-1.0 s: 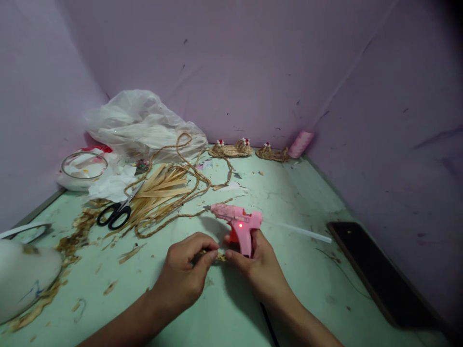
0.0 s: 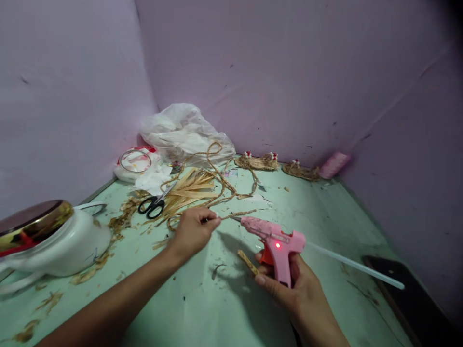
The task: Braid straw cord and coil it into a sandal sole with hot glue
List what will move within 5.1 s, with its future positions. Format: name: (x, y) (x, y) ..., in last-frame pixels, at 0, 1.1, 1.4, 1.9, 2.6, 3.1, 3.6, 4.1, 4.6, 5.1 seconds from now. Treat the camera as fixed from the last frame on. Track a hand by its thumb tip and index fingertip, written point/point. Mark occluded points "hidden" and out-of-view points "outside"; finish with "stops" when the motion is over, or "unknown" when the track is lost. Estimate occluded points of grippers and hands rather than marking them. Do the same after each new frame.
pink hot glue gun: (278, 243) (263, 248) (259, 250) (305, 272) (296, 280) stops
short braided straw piece: (248, 262) (237, 269) (236, 268) (237, 255) (234, 253) stops
left hand: (217, 218)/(217, 226) (238, 269)/(238, 274) (239, 270)/(241, 276) (227, 250)/(232, 254) stops
right hand: (255, 269)/(262, 253) (250, 273)/(253, 263) (248, 273)/(252, 258) (305, 286)/(291, 289) (294, 298)/(296, 318) (293, 298)/(291, 311) (294, 298)/(289, 308) (295, 297)/(289, 308) (296, 295)/(291, 309) (295, 295)/(287, 302)

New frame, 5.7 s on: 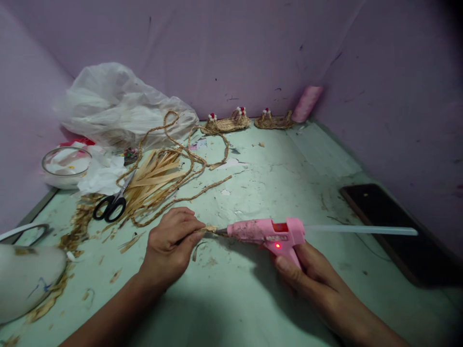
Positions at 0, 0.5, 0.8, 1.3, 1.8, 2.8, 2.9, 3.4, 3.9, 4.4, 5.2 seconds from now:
pink hot glue gun: (277, 237) (279, 237) (299, 200) (255, 184) (304, 139) (283, 170) stops
short braided straw piece: (210, 229) (210, 230) (219, 227) (213, 231) (174, 197) (220, 235) (222, 236) (224, 254) (221, 251) (216, 243) (215, 242)
left hand: (202, 230)/(209, 230) (201, 230)/(207, 229) (197, 226)/(201, 225) (197, 228)/(203, 228) (153, 211)/(154, 208) (196, 241)/(205, 240) (198, 242)/(208, 244) (205, 255)/(217, 258) (207, 253)/(218, 257) (204, 247)/(214, 248) (204, 245)/(213, 248)
right hand: (275, 255)/(276, 271) (277, 255)/(268, 260) (294, 207)/(282, 218) (257, 199)/(259, 215) (300, 159)/(293, 171) (236, 222)/(230, 227) (238, 222)/(233, 228) (230, 230)/(233, 220) (225, 237)/(218, 236) (222, 255)/(212, 219) (224, 249)/(212, 231)

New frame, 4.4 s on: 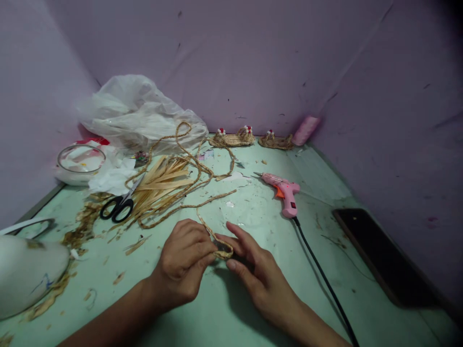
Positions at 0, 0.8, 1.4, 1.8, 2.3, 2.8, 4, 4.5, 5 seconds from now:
left hand: (213, 253)/(223, 255) (213, 251)/(222, 255) (214, 252)/(221, 254) (214, 253)/(223, 256) (214, 253)/(222, 256) (215, 253)/(212, 236) (206, 249)/(212, 248) (208, 252)/(215, 253) (206, 248)/(214, 249)
right hand: (229, 262)/(221, 228) (230, 257)/(222, 239) (234, 253)/(222, 238) (227, 258)/(226, 248) (228, 257)/(225, 254) (232, 253)/(229, 252) (231, 263)/(238, 221) (236, 253)/(232, 250) (228, 270)/(230, 245)

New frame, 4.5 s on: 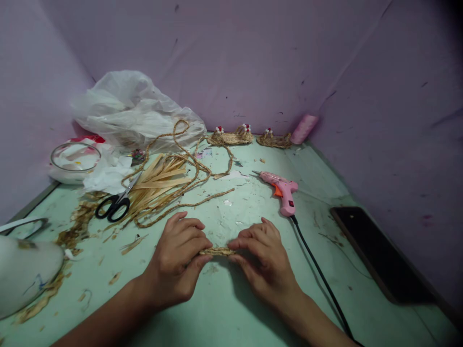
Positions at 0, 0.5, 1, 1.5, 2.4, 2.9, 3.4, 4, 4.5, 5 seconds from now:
short braided straw piece: (217, 252) (218, 254) (215, 248) (217, 249) (208, 233) (203, 236) (219, 218) (213, 232) (208, 232) (198, 227)
left hand: (206, 251)/(212, 252) (204, 248)/(211, 249) (202, 246)/(208, 247) (202, 246)/(212, 244) (196, 237)/(186, 252) (186, 232)/(187, 232) (186, 229)/(189, 228) (211, 239)/(212, 237) (202, 231)/(202, 237) (192, 229)/(193, 233)
right hand: (234, 252)/(230, 249) (225, 269)/(228, 244) (250, 237)/(247, 239) (257, 231)/(256, 254) (257, 230)/(255, 203) (218, 232)/(199, 216) (223, 226)/(220, 205) (214, 239)/(218, 218) (241, 215)/(243, 203) (307, 183)/(312, 176)

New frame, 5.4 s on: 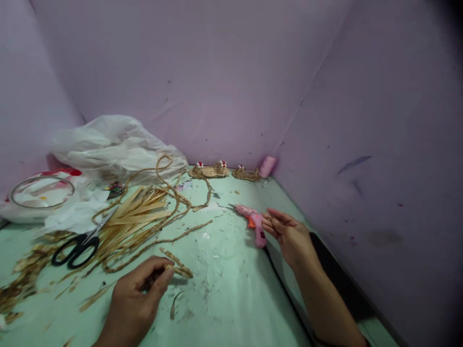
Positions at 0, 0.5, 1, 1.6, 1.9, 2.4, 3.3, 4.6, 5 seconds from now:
pink hot glue gun: (255, 219) (256, 221) (248, 236) (234, 276) (232, 278) (230, 281) stops
short braided straw piece: (179, 266) (179, 263) (169, 262) (176, 262) (176, 263) (174, 262) (178, 263) stops
left hand: (175, 273)/(172, 276) (170, 268)/(173, 272) (161, 268)/(165, 269) (165, 267)/(167, 269) (166, 267)/(167, 269) (166, 268)/(168, 270) (169, 268)/(172, 269) (170, 271)/(174, 271) (170, 272)/(174, 271)
right hand: (269, 217)/(267, 214) (254, 235)/(257, 238) (246, 262)/(240, 252) (228, 302)/(221, 286) (227, 307)/(222, 301) (228, 309)/(230, 324) (226, 308)/(223, 315) (222, 312)/(222, 299) (221, 308)/(217, 304)

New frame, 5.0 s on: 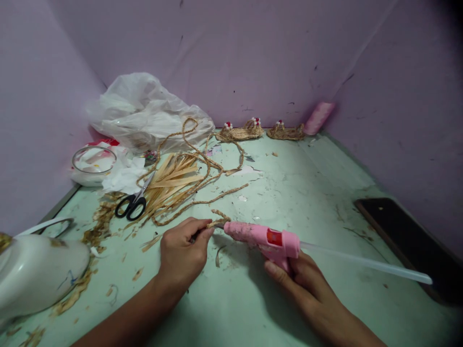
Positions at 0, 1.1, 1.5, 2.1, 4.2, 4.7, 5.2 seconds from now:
pink hot glue gun: (270, 241) (281, 235) (281, 238) (275, 240) (285, 178) stops
short braided straw piece: (218, 222) (220, 221) (222, 222) (221, 221) (233, 235) (231, 231) (229, 238)
left hand: (210, 227)/(214, 226) (210, 227)/(211, 226) (209, 227)/(209, 226) (208, 227)/(209, 226) (223, 235)/(223, 242) (226, 238)/(227, 240) (213, 229)/(210, 216)
right hand: (267, 263)/(260, 258) (273, 253)/(277, 268) (277, 260)/(277, 267) (278, 260)/(275, 269) (248, 243)/(243, 234) stops

